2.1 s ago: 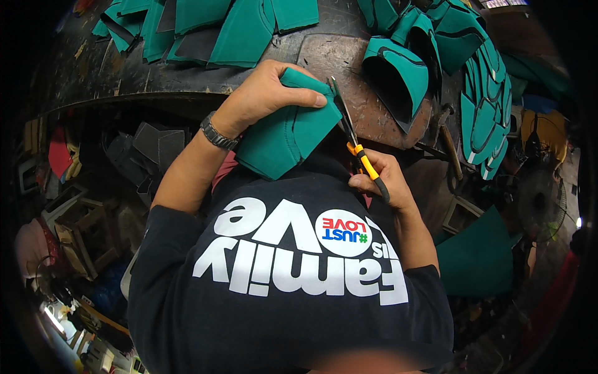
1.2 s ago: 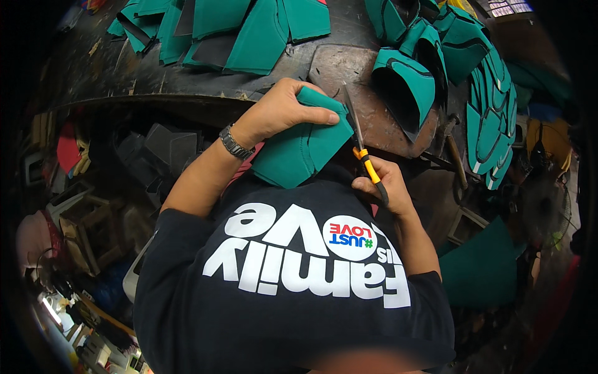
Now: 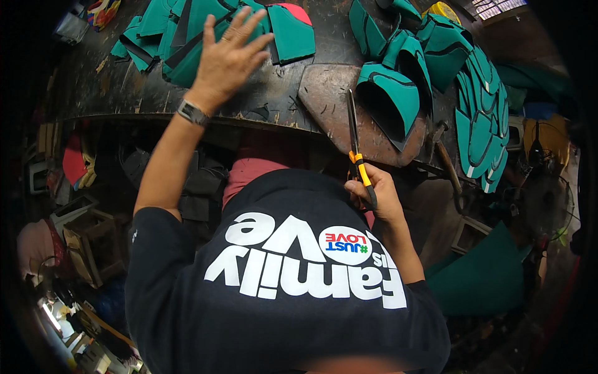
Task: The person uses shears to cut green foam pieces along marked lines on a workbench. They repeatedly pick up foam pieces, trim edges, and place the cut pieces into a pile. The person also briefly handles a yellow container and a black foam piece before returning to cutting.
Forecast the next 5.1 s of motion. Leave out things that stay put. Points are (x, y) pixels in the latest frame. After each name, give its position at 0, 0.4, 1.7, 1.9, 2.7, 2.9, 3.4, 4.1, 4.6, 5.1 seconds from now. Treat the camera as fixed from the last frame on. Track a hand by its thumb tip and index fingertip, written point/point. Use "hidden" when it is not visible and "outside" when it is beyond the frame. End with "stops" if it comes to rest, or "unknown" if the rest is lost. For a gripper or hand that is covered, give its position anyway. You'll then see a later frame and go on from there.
yellow and black shears: (356, 155) (386, 142) (373, 126) (380, 125) (381, 106) (380, 105) (342, 152) (331, 140) (396, 118) (360, 138)
green foam piece: (391, 96) (391, 96) (338, 77) (322, 73) (311, 77) (310, 77) (281, 67) (274, 69) (319, 143) (310, 150)
left hand: (265, 60)/(271, 39) (291, 159)/(298, 127) (346, 62)/(323, 38) (328, 64)/(319, 34) (308, 68)/(307, 38) (309, 70)/(306, 37) (282, 61)/(258, 23) (276, 70)/(244, 34) (314, 150)/(321, 103) (327, 143)/(326, 131)
right hand: (343, 183)/(353, 183) (369, 170)/(373, 168) (372, 146)/(374, 161) (382, 143)/(381, 158) (385, 120)/(385, 135) (383, 121)/(383, 136) (356, 178)/(340, 189) (350, 155)/(331, 176) (357, 144)/(362, 135) (338, 172)/(346, 162)

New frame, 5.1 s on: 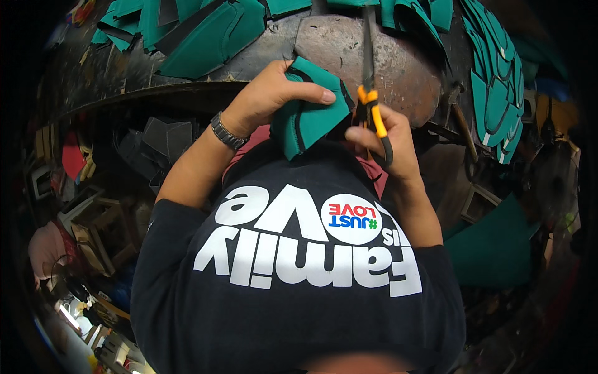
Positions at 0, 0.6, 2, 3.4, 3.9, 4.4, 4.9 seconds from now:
yellow and black shears: (369, 95) (357, 128) (357, 125) (390, 51) (403, 45) (394, 35) (426, 60)
green foam piece: (311, 108) (295, 96) (298, 93) outside stops
green foam piece: (351, 3) (351, 3) (351, 3) outside outside outside (352, 17)
left hand: (331, 100)/(329, 87) (318, 84)/(315, 76) (321, 82)/(317, 68) (348, 13)/outside (358, 7)/outside (354, 11)/outside (353, 37)/(362, 21)
right hand: (345, 133)/(354, 122) (355, 167)/(352, 152) (346, 160)/(362, 155) (400, 57)/(382, 83) (414, 51)/(398, 77) (400, 40)/(394, 56) (417, 76)/(410, 86)

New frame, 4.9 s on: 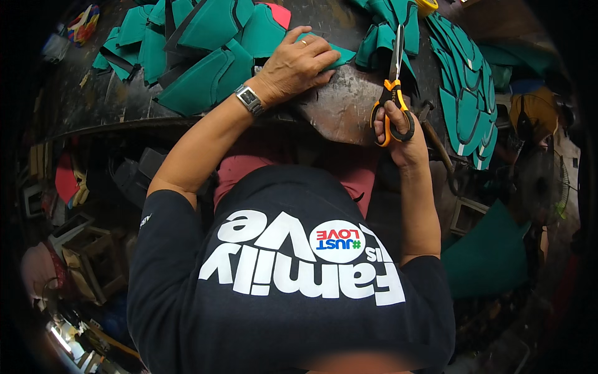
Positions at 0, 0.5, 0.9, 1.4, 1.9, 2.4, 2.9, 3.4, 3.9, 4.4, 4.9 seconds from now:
yellow and black shears: (392, 85) (371, 82) (350, 68) (427, 85) (372, 101) (340, 149) (339, 152) (340, 155) (337, 156) (356, 118) (390, 99)
green foam piece: (327, 52) (308, 30) (309, 31) (321, 69) (305, 126) (277, 131) (275, 131) (278, 133) (278, 134) (218, 19) (218, 19)
left hand: (328, 71)/(335, 56) (306, 46)/(313, 30) (310, 44)/(315, 26) (345, 102)/(370, 79) (320, 111)/(326, 85) (301, 121)/(303, 114) (299, 121)/(302, 113) (301, 123)/(302, 117) (304, 125)/(303, 117) (276, 40)/(283, 1) (255, 50)/(259, 38)
right hand: (385, 101)/(381, 111) (386, 90)/(363, 108) (356, 75)/(352, 93) (408, 100)/(400, 102) (346, 134)/(347, 127) (342, 180)/(338, 174) (338, 184)/(342, 176) (338, 190)/(345, 180) (331, 189)/(351, 184) (343, 143)/(347, 144) (392, 118)/(375, 129)

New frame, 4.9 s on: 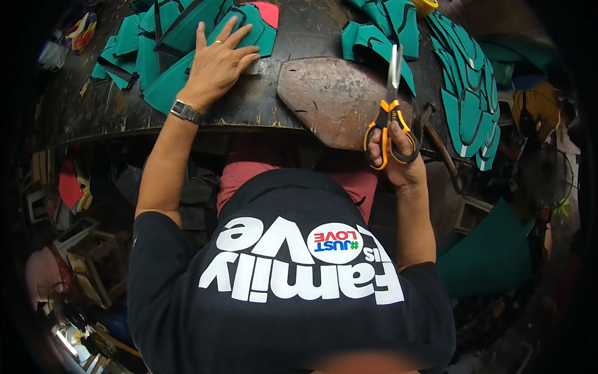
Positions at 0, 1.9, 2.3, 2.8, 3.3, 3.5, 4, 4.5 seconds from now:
yellow and black shears: (391, 104) (369, 66) (413, 79) (393, 106) (348, 163) stops
green foam piece: (377, 47) (357, 44) (342, 41) (320, 148) (289, 141) (287, 143) stops
left hand: (253, 56)/(257, 43) (345, 45)/(329, 38) (326, 34)/(327, 12) (343, 127)/(343, 112) (316, 126)/(312, 119) (315, 126)/(312, 121) (311, 127)/(309, 123) (310, 128)/(309, 122)
right hand: (393, 123)/(376, 135) (376, 72)/(368, 84) (412, 93)/(395, 96) (355, 130)/(360, 122) (348, 197)/(345, 186) (344, 197)/(345, 186) (341, 197)/(349, 189) (338, 198)/(352, 192)

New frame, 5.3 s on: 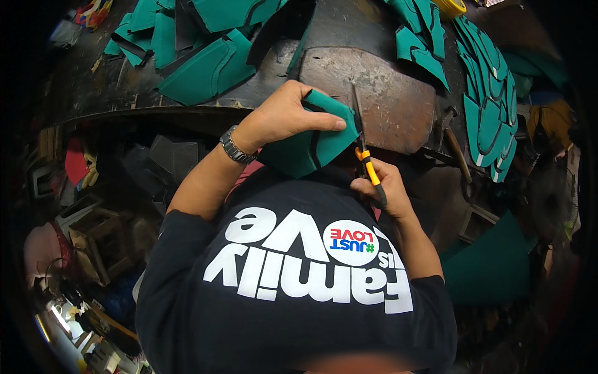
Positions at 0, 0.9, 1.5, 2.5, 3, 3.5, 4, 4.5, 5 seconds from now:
yellow and black shears: (363, 153) (442, 69) (376, 54) (375, 55) (401, 110) (382, 102) (376, 128) (366, 155) (366, 157)
green foam piece: (310, 137) (256, 9) (251, 30) stops
green foam piece: (420, 56) (420, 56) (392, 48) (352, 90) (344, 86) (334, 86) (327, 102) (314, 125) (314, 128)
left hand: (339, 123)/(337, 113) (269, 52)/(281, 34) (281, 47)/(269, 44) (343, 56)/(334, 42) (349, 69)/(341, 48) (339, 66)/(336, 51) (340, 86)/(343, 76) (335, 112)/(336, 103) (334, 114)/(336, 107)
right hand: (349, 183)/(361, 180) (441, 99)/(449, 90) (402, 87)/(406, 72) (350, 89)/(361, 78) (405, 125)/(403, 145) (384, 124)/(383, 140) (381, 158)/(368, 160) (367, 188)/(359, 181) (364, 192)/(360, 182)

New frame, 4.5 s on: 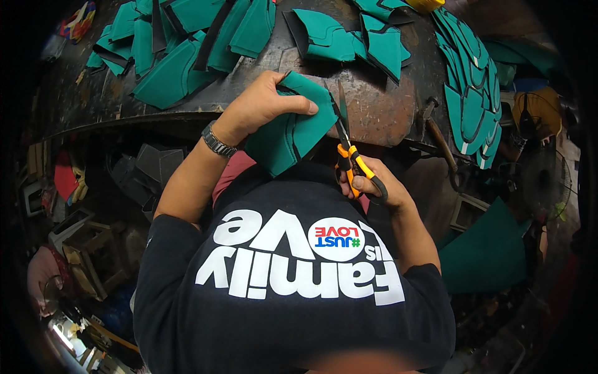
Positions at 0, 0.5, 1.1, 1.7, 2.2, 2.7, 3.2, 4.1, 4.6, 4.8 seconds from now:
yellow and black shears: (348, 150) (348, 152) (347, 148) (352, 149) (353, 151) (350, 150) (351, 153) (349, 154) (347, 150) (358, 140)
left hand: (313, 109)/(315, 101) (313, 112)/(315, 105) (311, 107)/(313, 101) (317, 110)/(319, 103) (317, 114)/(318, 105) (316, 113)/(317, 105) (315, 111)/(315, 103) (314, 111)/(312, 104) (317, 115)/(314, 108) (310, 100)/(309, 84)
right hand: (350, 182)/(343, 176) (348, 187)/(344, 178) (348, 177)/(342, 177) (365, 183)/(346, 178) (350, 186)/(345, 173) (348, 184)/(344, 170) (349, 185)/(350, 179) (347, 186)/(349, 180) (342, 181)/(346, 176) (347, 169)/(352, 166)

